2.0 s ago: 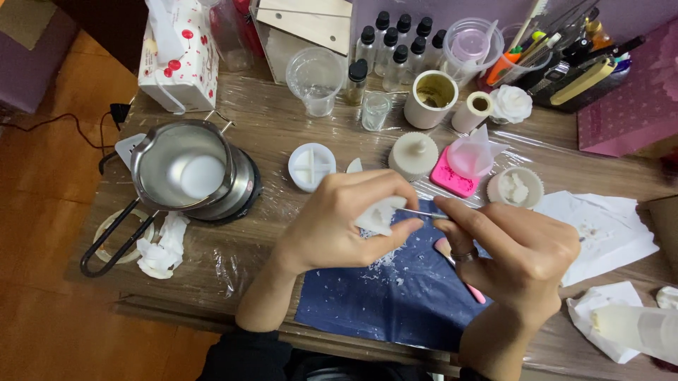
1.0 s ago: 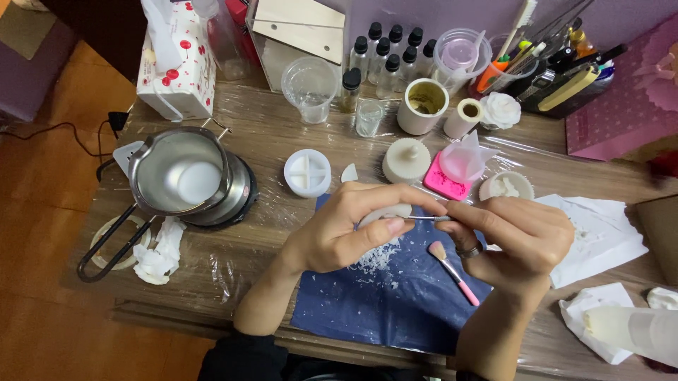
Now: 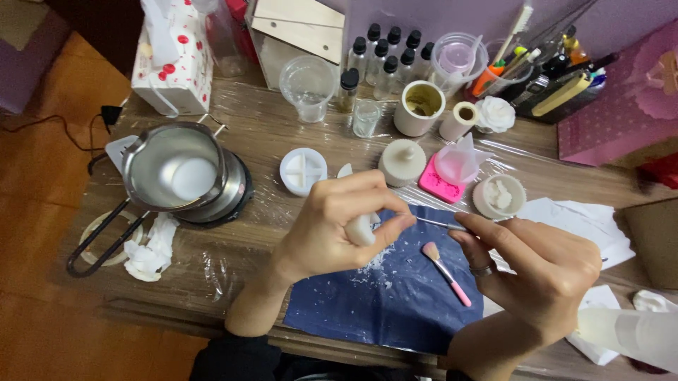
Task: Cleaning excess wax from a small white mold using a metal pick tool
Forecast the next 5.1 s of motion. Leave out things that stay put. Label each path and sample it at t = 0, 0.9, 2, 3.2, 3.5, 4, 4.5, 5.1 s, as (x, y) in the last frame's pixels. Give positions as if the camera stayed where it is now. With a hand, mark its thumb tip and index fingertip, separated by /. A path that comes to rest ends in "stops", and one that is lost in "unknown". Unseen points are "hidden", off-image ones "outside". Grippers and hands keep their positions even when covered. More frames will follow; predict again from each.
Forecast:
small white wedge-shaped wax mold: (361, 229) (376, 224) (409, 190) (356, 161) (362, 146) (361, 151) (388, 170) (400, 182)
metal pick tool: (443, 224) (440, 271) (469, 228) (408, 239) (424, 234) (422, 231) (408, 213) (417, 209)
left hand: (412, 219)/(405, 222) (407, 241)/(393, 216) (409, 202)/(423, 140) (355, 154)/(372, 151) (367, 162)/(372, 127) (364, 156)/(384, 131) (403, 199)/(411, 154) (428, 197)/(402, 172)
right hand: (455, 227)/(462, 220) (445, 269)/(452, 217) (431, 210)/(421, 217) (400, 232)/(398, 225) (420, 214)/(405, 200) (414, 220)/(409, 199) (409, 220)/(407, 207) (424, 226)/(421, 219)

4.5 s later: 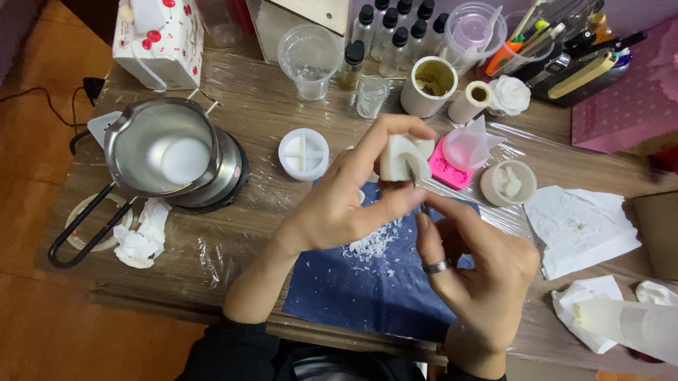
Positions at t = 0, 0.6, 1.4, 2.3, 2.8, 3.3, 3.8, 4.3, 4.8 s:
small white wedge-shaped wax mold: (404, 160) (414, 172) (416, 168) (402, 172) (392, 186) (386, 171) (395, 170) (409, 175) (404, 178)
metal pick tool: (423, 206) (430, 201) (428, 203) (414, 201) (398, 217) (412, 233) (406, 214) (415, 187) (400, 195)
left hand: (420, 192)/(431, 141) (445, 189)/(417, 161) (442, 187)/(418, 158) (427, 190)/(403, 165) (413, 207)/(401, 184) (404, 226)/(402, 160) (431, 191)/(407, 161) (438, 186)/(411, 166) (426, 195)/(405, 168)
right hand: (423, 215)/(421, 200) (437, 219)/(434, 212) (433, 215)/(432, 210) (416, 214)/(419, 215) (404, 228)/(405, 228) (419, 252)/(418, 242) (409, 223)/(409, 207) (433, 213)/(416, 199) (417, 220)/(405, 217)

